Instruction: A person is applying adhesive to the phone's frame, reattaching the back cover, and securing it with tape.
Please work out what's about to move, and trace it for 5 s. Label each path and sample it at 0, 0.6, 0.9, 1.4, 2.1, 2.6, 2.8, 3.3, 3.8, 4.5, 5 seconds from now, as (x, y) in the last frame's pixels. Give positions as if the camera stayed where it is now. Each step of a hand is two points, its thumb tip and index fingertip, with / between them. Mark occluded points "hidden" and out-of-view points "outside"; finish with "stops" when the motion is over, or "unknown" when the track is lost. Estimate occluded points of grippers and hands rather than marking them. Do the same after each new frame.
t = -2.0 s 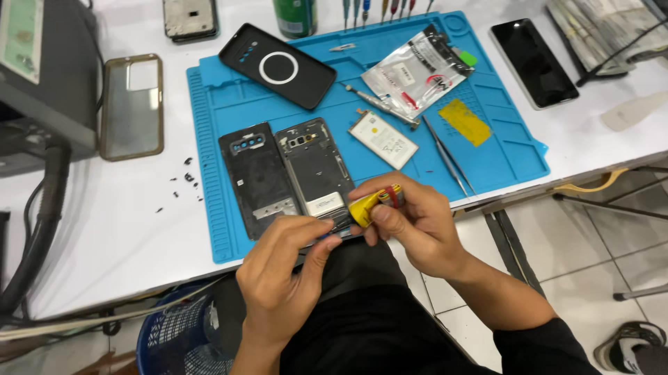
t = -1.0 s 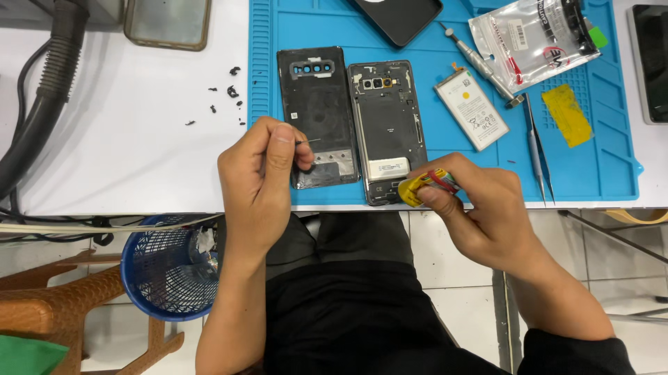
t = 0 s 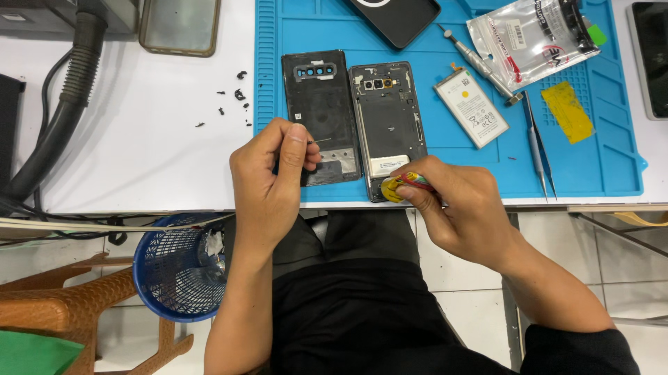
yellow glue tube: (403, 186) (412, 185) (416, 185) (427, 184) (437, 180) (432, 182) (433, 180) (452, 178) (461, 177) (465, 173) (463, 161)
right hand: (405, 196)/(400, 187) (415, 193)/(408, 185) (419, 193)/(413, 185) (430, 190)/(421, 182) (440, 187)/(435, 179) (434, 190)/(432, 183) (438, 187)/(433, 180) (451, 187)/(450, 177) (463, 186)/(466, 179) (467, 180)/(471, 177) (465, 168)/(475, 168)

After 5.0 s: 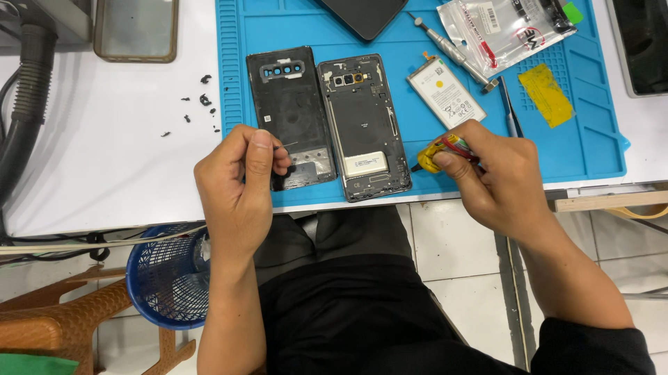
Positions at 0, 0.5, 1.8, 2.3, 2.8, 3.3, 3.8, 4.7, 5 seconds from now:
yellow glue tube: (438, 153) (435, 137) (427, 101) (425, 96) (421, 87) (418, 79) (416, 69) (411, 58) (408, 47)
right hand: (441, 160)/(451, 159) (437, 143)/(445, 136) (428, 108)/(449, 116) (425, 103)/(449, 111) (423, 94)/(445, 106) (419, 84)/(438, 94) (417, 76)/(437, 84) (412, 66)/(434, 70) (408, 55)/(429, 59)

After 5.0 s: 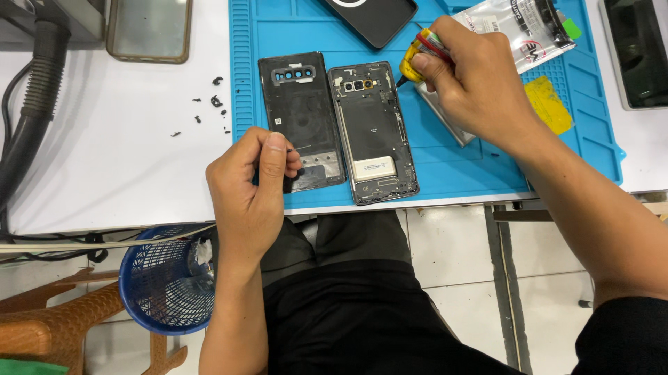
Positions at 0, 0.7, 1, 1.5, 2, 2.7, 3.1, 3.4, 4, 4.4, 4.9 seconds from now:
yellow glue tube: (417, 55) (412, 40) (411, 36) (404, 27) (391, 29) (382, 28) (369, 31) (361, 32) (344, 34) (341, 38) (342, 48)
right hand: (418, 63)/(438, 67) (411, 47)/(432, 51) (410, 42)/(418, 31) (404, 37)/(407, 11) (390, 37)/(410, 34) (382, 38)/(401, 35) (373, 40)/(392, 38) (362, 43)/(376, 36) (348, 47)/(361, 38) (346, 49)/(361, 45) (341, 57)/(352, 54)

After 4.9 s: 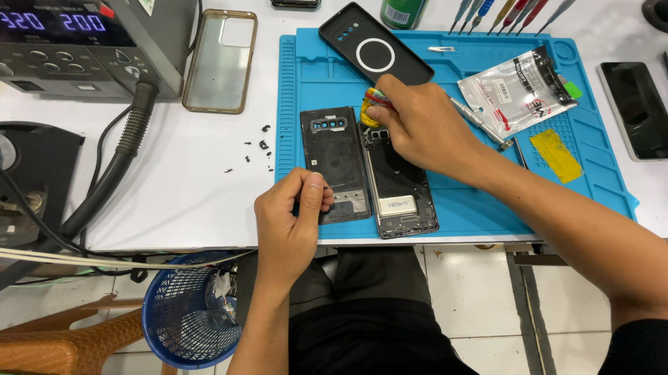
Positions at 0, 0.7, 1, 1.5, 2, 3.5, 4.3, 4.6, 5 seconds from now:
yellow glue tube: (372, 106) (372, 121) (374, 128) (378, 139) (380, 152) (390, 194) (395, 213) (405, 210) (467, 185)
left hand: (316, 177)/(332, 205) (316, 178)/(332, 204) (316, 177)/(332, 204) (316, 178)/(332, 204) (316, 177)/(332, 203) (316, 178)/(332, 205) (317, 178)/(333, 203) (314, 178)/(330, 201) (381, 214)/(382, 215)
right hand: (371, 113)/(380, 110) (375, 126)/(381, 126) (377, 134)/(385, 133) (381, 144)/(389, 145) (382, 155)/(390, 158) (395, 197)/(397, 199) (400, 216)/(402, 220) (411, 214)/(412, 216) (476, 200)/(458, 195)

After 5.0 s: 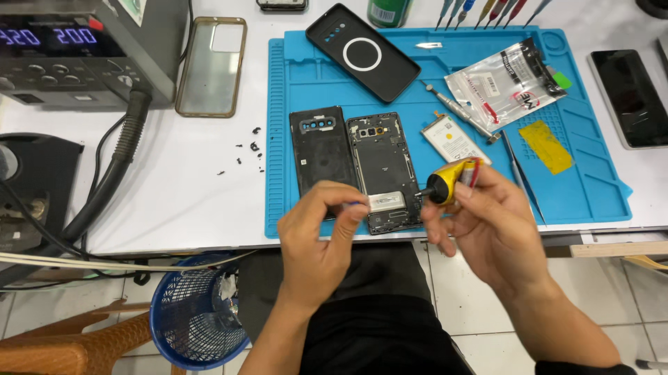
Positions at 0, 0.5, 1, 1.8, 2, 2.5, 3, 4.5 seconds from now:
yellow glue tube: (451, 180) (455, 182) (453, 182) (453, 181) (453, 181) (469, 185) (456, 201) (600, 151)
small glue cap with pin: (355, 205) (398, 203) (397, 203) (396, 202) (396, 201) (393, 200) (405, 210) (579, 163)
left hand: (362, 210)/(365, 212) (400, 207)/(405, 206) (400, 203)/(403, 204) (399, 202)/(405, 203) (398, 202)/(403, 204) (398, 204)/(395, 208) (417, 222)/(400, 217) (337, 173)/(295, 149)
right hand: (459, 195)/(442, 190) (456, 206)/(442, 197) (454, 204)/(442, 197) (454, 202)/(439, 196) (453, 202)/(438, 195) (447, 211)/(451, 183) (434, 226)/(438, 207) (464, 198)/(473, 185)

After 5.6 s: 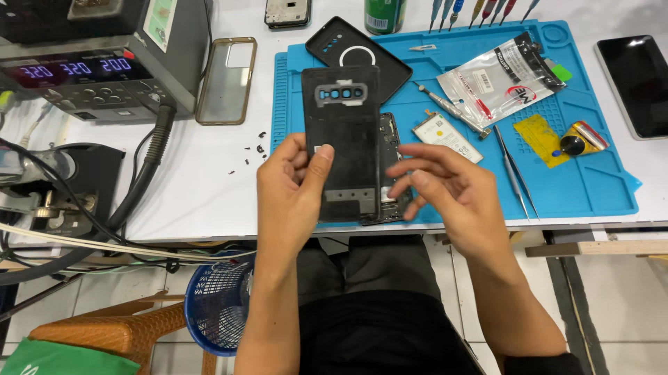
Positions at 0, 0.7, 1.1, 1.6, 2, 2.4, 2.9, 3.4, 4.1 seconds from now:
black phone back cover: (341, 144) (480, 153) (458, 149) (460, 144) (455, 147) (485, 144) (486, 142) (409, 100) (324, 170)
opened smartphone body: (389, 167) (389, 167) (380, 167) (380, 157) (375, 159) (374, 159) (369, 147) (354, 152) (355, 168)
left hand: (330, 153)/(333, 156) (327, 168)/(341, 173) (336, 159)/(351, 162) (360, 142)/(351, 176) (377, 161)/(352, 172) (378, 162)/(375, 161) (367, 153)/(360, 123) (305, 160)/(323, 143) (280, 205)/(324, 157)
right hand: (413, 181)/(399, 156) (491, 154)/(466, 147) (467, 146)/(439, 140) (469, 145)/(444, 137) (465, 150)/(436, 137) (499, 149)/(474, 130) (546, 131)/(466, 110) (422, 152)/(419, 98) (343, 210)/(334, 159)

